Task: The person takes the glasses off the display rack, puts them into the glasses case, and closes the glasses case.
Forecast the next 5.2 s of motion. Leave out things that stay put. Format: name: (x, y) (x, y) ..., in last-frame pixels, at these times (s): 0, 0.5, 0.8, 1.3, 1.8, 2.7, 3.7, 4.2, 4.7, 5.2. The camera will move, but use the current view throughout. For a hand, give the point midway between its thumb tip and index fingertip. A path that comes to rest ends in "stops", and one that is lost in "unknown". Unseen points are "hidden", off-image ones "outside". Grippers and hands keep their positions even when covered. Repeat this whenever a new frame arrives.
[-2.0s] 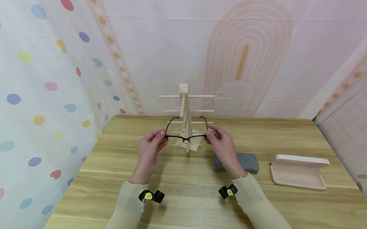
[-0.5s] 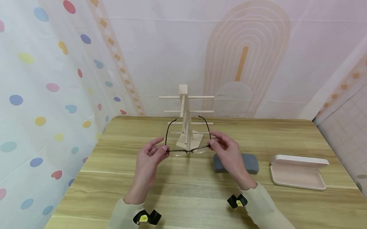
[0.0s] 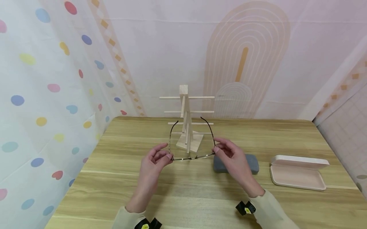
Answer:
black-framed glasses: (193, 158) (197, 164) (199, 165) (201, 164) (205, 165) (214, 164) (222, 163) stops
left hand: (161, 150) (165, 155) (167, 157) (169, 159) (172, 160) (182, 157) (190, 154) stops
right hand: (204, 143) (209, 148) (211, 150) (214, 152) (219, 154) (231, 156) (237, 158) (235, 159) stops

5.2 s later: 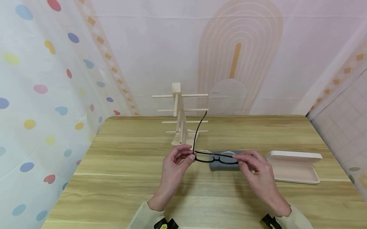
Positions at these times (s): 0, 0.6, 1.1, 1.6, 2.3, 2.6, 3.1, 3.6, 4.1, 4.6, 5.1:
black-framed glasses: (216, 160) (215, 160) (216, 160) (217, 160) (217, 161) (217, 162) (220, 160) (225, 161) (234, 161) (248, 160) (258, 161)
left hand: (185, 151) (185, 151) (187, 154) (188, 156) (188, 158) (188, 159) (190, 156) (193, 154) (201, 154) (214, 155) (224, 156)
right hand: (228, 159) (228, 159) (228, 158) (229, 157) (228, 157) (229, 157) (233, 158) (240, 156) (250, 157) (262, 156) (272, 156)

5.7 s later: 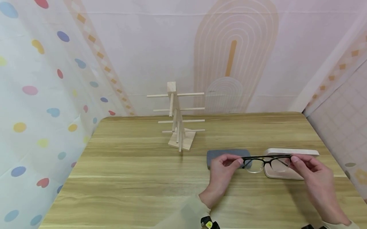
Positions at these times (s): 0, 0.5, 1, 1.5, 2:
black-framed glasses: (267, 162) (276, 161) (284, 162) (290, 163) (293, 163)
left hand: (233, 159) (242, 160) (249, 161) (255, 163) (258, 164)
right hand: (281, 157) (290, 157) (299, 158) (304, 159) (307, 160)

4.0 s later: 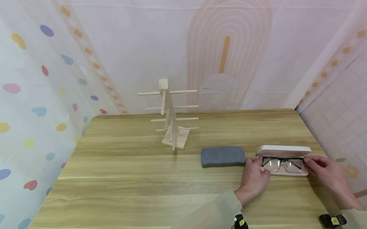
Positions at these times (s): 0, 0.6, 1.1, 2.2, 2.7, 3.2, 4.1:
left hand: (255, 162) (255, 162) (254, 161) (256, 144) (257, 146) (257, 148) (259, 155)
right hand: (292, 159) (294, 159) (304, 155) (295, 146) (294, 149) (292, 150) (291, 157)

